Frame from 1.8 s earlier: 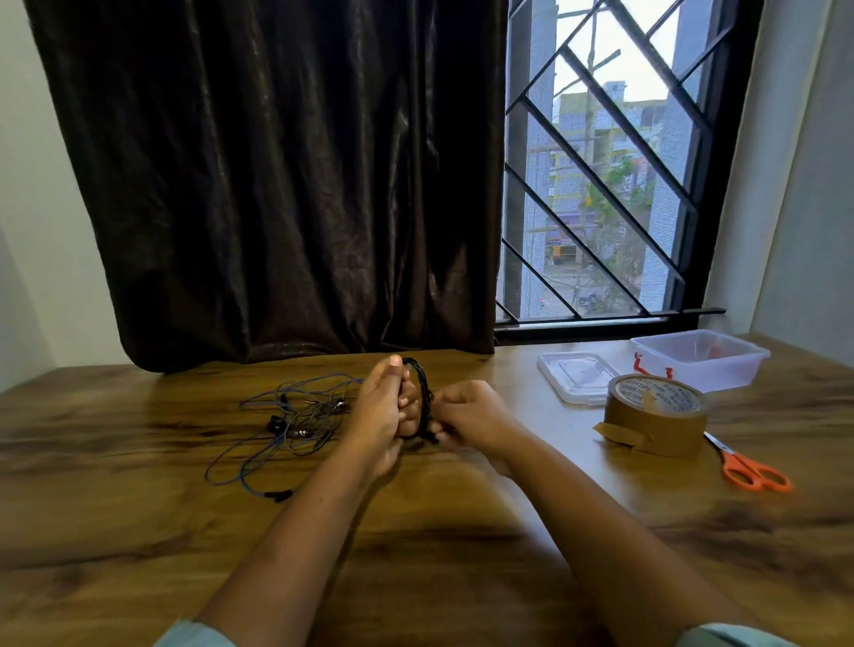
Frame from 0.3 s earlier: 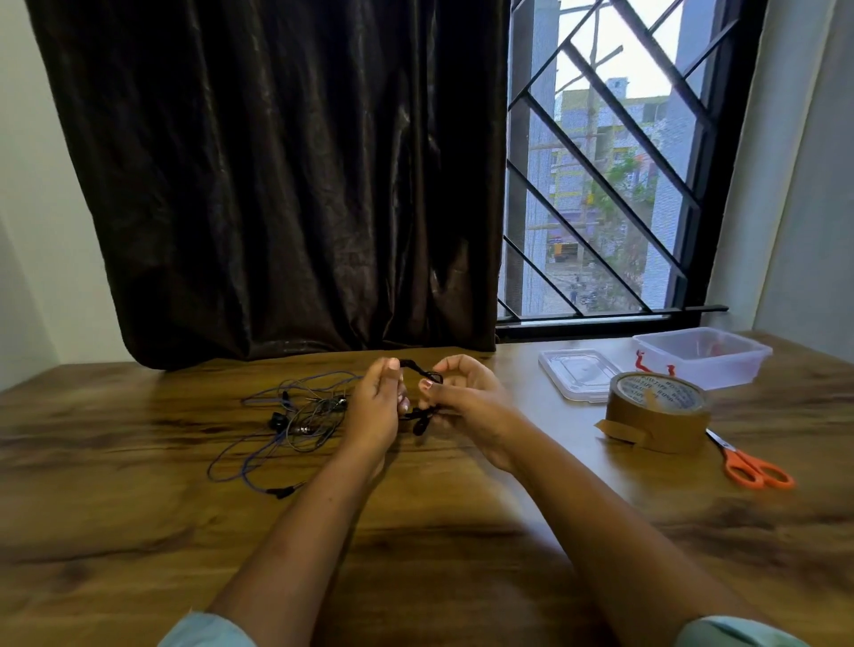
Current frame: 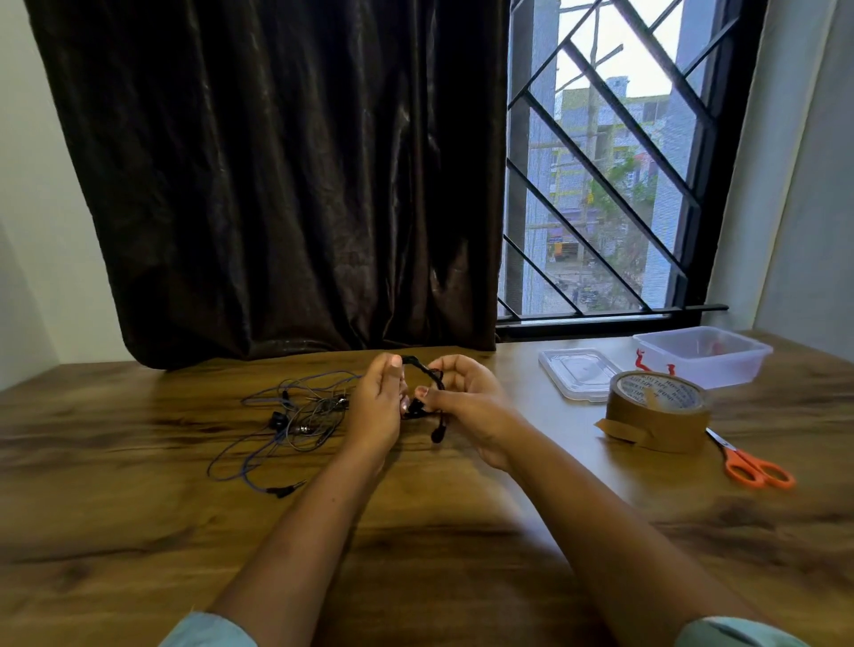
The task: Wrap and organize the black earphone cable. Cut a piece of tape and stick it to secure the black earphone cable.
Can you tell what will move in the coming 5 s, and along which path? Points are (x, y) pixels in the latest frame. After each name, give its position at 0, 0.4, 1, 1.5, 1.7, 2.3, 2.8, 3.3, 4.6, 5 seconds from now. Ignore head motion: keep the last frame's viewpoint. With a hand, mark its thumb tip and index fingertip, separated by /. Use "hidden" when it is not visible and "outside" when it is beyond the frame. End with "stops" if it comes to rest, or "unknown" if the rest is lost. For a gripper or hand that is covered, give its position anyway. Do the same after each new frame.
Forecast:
black earphones: (427, 396) (426, 397) (423, 406) (444, 411) (452, 430) (452, 440) (487, 453) (469, 444) stops
orange-handled scissors: (747, 463) (747, 463) (747, 463) (747, 463) (747, 463) (747, 463) (747, 463) (747, 463) (747, 463) (708, 474)
left hand: (396, 353)/(408, 380) (406, 356)/(411, 382) (396, 359)/(411, 382) (428, 393)/(437, 393) (432, 414)/(429, 402) (427, 414)/(433, 411) (478, 425)/(488, 427) (633, 417)/(630, 383) (620, 417)/(609, 413) (628, 450)/(613, 425)
right hand: (416, 393)/(422, 368) (430, 397)/(424, 366) (416, 395)/(411, 389) (445, 388)/(458, 387) (456, 406)/(469, 408) (457, 412)/(469, 415) (547, 415)/(531, 405) (670, 426)/(661, 403) (686, 429)/(662, 397) (745, 464)/(731, 448)

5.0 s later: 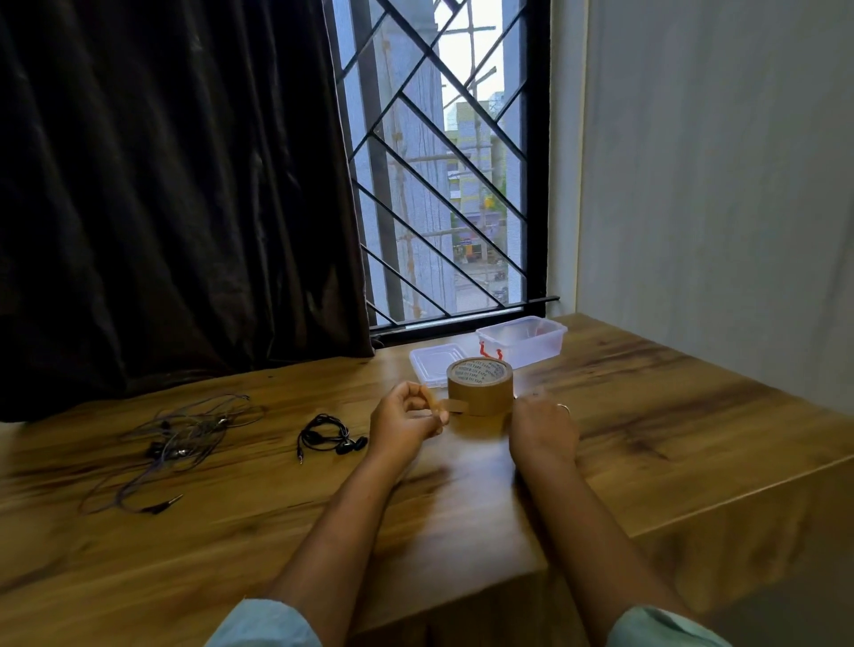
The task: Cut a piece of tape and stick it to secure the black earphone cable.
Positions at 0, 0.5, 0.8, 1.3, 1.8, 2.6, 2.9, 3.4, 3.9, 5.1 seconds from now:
orange-handled scissors: (519, 428) (480, 446) (462, 441) (477, 440) (473, 446) (471, 446) (474, 444) (482, 444) (459, 448) (459, 448)
piece of brown tape: (432, 402) (431, 426) (422, 423) (421, 427) (430, 426) (431, 425) (430, 424) (417, 397) (409, 388) (385, 381)
left hand: (444, 418)/(433, 402) (436, 442)/(432, 418) (426, 441)/(421, 419) (429, 444)/(420, 421) (427, 443)/(432, 424) (437, 448)/(436, 428) (433, 448)/(432, 424) (432, 440)/(424, 403) (434, 440)/(419, 394) (427, 420)/(392, 378)
right hand: (525, 414)/(521, 405) (503, 445)/(504, 439) (465, 451)/(469, 431) (473, 473)/(478, 436) (467, 467)/(471, 441) (476, 458)/(472, 446) (481, 457)/(478, 444) (502, 440)/(497, 437) (447, 422)/(436, 429) (476, 384)/(469, 381)

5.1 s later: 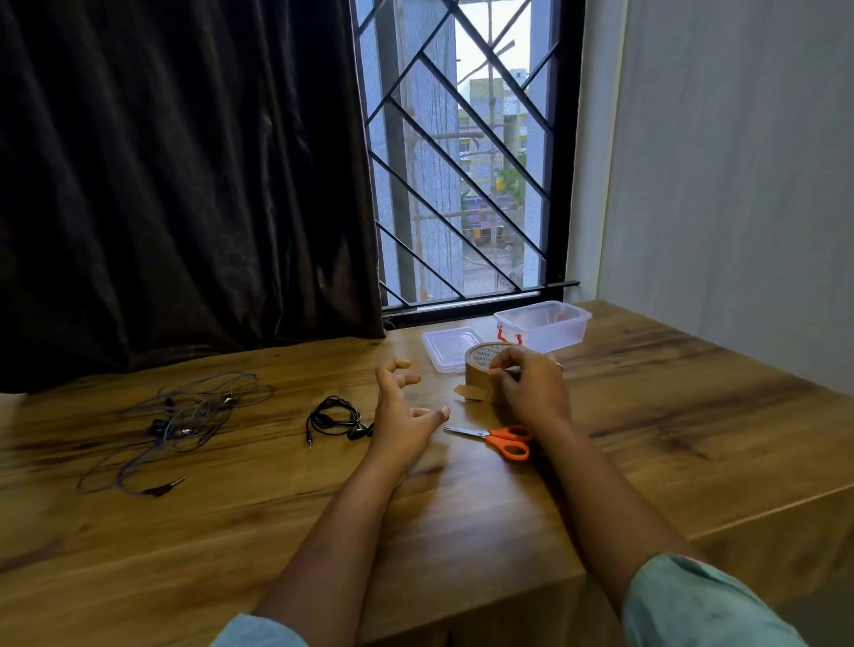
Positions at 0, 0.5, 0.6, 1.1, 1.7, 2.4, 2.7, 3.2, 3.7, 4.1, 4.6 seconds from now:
piece of brown tape: (402, 364) (409, 378) (411, 378) (415, 379) (415, 379) (414, 378) (414, 379) (413, 379) (414, 380) (404, 363) (335, 351)
left hand: (445, 407)/(409, 361) (440, 403)/(420, 378) (440, 404)/(420, 378) (439, 409)/(422, 380) (441, 410)/(423, 380) (440, 410)/(421, 380) (441, 411)/(423, 380) (443, 413)/(422, 380) (441, 414)/(422, 382) (406, 382)/(403, 365) (323, 369)/(328, 348)
right hand: (497, 371)/(490, 366) (506, 379)/(488, 357) (499, 382)/(486, 373) (490, 381)/(490, 382) (510, 370)/(500, 364) (497, 389)/(493, 389) (506, 381)/(498, 379) (507, 378)/(497, 367) (511, 379)/(508, 327) (412, 360)/(407, 349) (345, 355)/(340, 355)

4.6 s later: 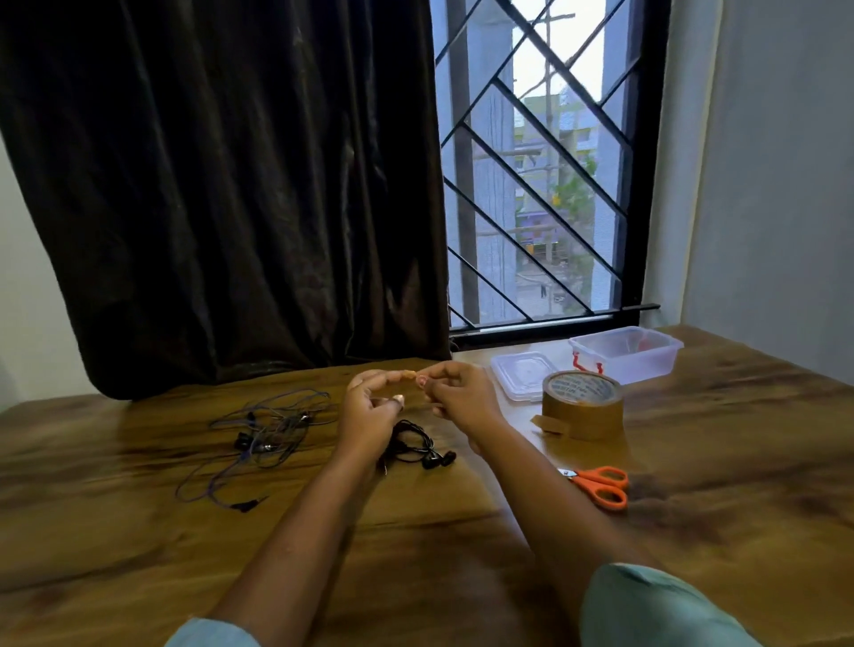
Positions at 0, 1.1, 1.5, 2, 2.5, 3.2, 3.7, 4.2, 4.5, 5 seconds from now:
piece of brown tape: (411, 376) (411, 406) (415, 407) (410, 407) (407, 405) (413, 411) (414, 414) (414, 408) (412, 408) (418, 410)
left hand: (399, 394)/(405, 373) (408, 419)/(418, 407) (418, 412)/(418, 410) (419, 415)/(418, 409) (409, 409)/(409, 405) (418, 420)/(417, 414) (422, 425)/(425, 415) (418, 411)/(417, 406) (406, 407)/(413, 405) (419, 414)/(419, 405)
right hand: (421, 381)/(416, 381) (413, 422)/(419, 417) (421, 416)/(420, 412) (422, 406)/(414, 407) (405, 407)/(404, 404) (420, 412)/(404, 406) (434, 401)/(408, 401) (420, 407)/(414, 405) (417, 404)/(416, 406) (420, 396)/(411, 399)

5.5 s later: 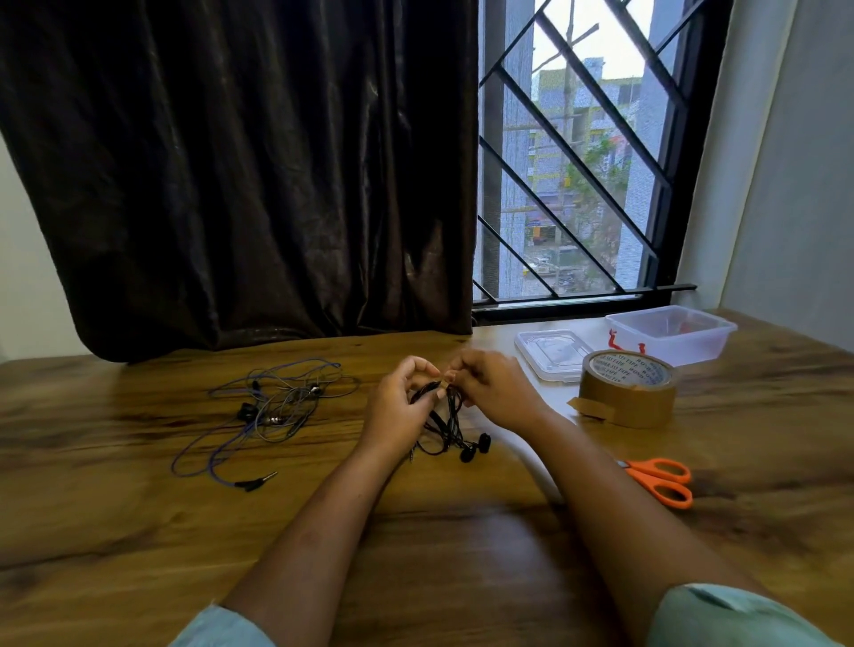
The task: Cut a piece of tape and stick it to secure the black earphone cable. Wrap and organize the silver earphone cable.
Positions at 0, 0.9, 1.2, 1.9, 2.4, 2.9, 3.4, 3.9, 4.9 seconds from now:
black earphones: (443, 420) (448, 415) (450, 414) (444, 413) (436, 404) (439, 402) (436, 404) (457, 399) (467, 414)
blue earphones: (239, 427) (239, 427) (239, 427) (239, 427) (239, 427) (239, 427) (239, 427) (239, 427) (233, 398)
piece of brown tape: (443, 382) (444, 375) (444, 374) (429, 376) (425, 367) (428, 369) (424, 373) (451, 373) hidden
left hand: (444, 390)/(441, 377) (437, 379)/(445, 368) (436, 373)/(448, 360) (429, 376)/(435, 379) (425, 370)/(435, 370) (428, 363)/(436, 373) (422, 368)/(432, 378) (408, 388)/(414, 390) (236, 421)/(242, 414)
right hand: (450, 370)/(443, 380) (448, 375)/(436, 382) (448, 374)/(433, 375) (433, 377)/(434, 387) (433, 373)/(433, 371) (430, 378)/(437, 373) (433, 380)/(441, 368) (490, 384)/(466, 385) (312, 453)/(296, 419)

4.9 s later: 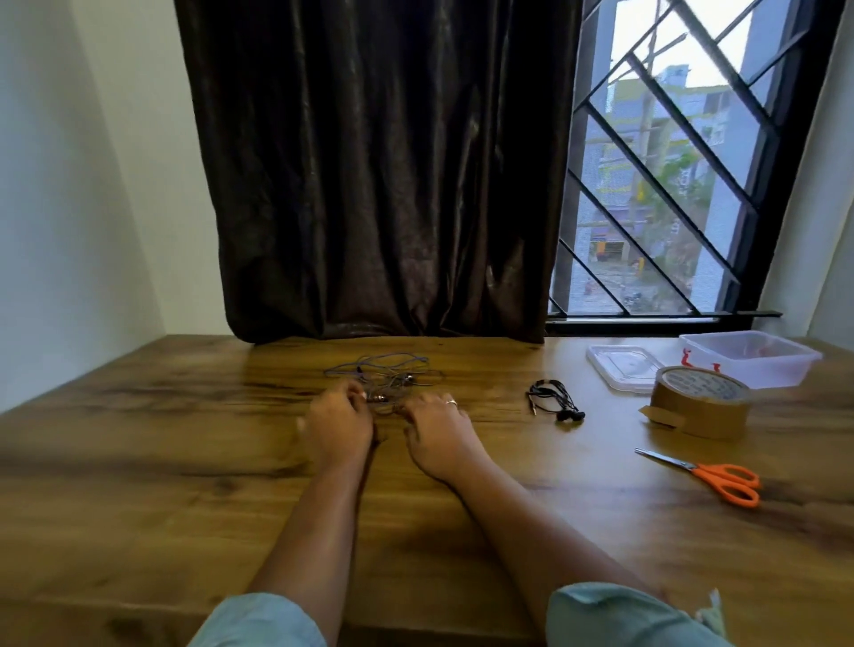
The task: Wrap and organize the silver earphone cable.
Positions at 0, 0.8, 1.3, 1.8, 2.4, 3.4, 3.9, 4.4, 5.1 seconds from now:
silver earphones: (388, 391) (454, 408) (467, 427) (481, 405) (512, 399) (497, 400) (477, 370) (472, 365) (491, 379)
blue earphones: (358, 374) (348, 382) (341, 392) (338, 380) (295, 386) (302, 399) stops
left hand: (357, 393)/(360, 388) (336, 412)/(325, 396) (424, 409)/(427, 402) (311, 382)/(306, 381) (288, 389)/(285, 389) (437, 373)/(453, 371) (434, 357)/(435, 323) (462, 361)/(433, 307) (479, 374)/(435, 309)
right hand: (412, 425)/(398, 397) (475, 390)/(481, 405) (445, 389)/(461, 411) (458, 388)/(476, 380) (522, 360)/(520, 358) (502, 393)/(493, 373) (497, 371)/(482, 356) (485, 370)/(480, 365) (494, 347)/(489, 358)

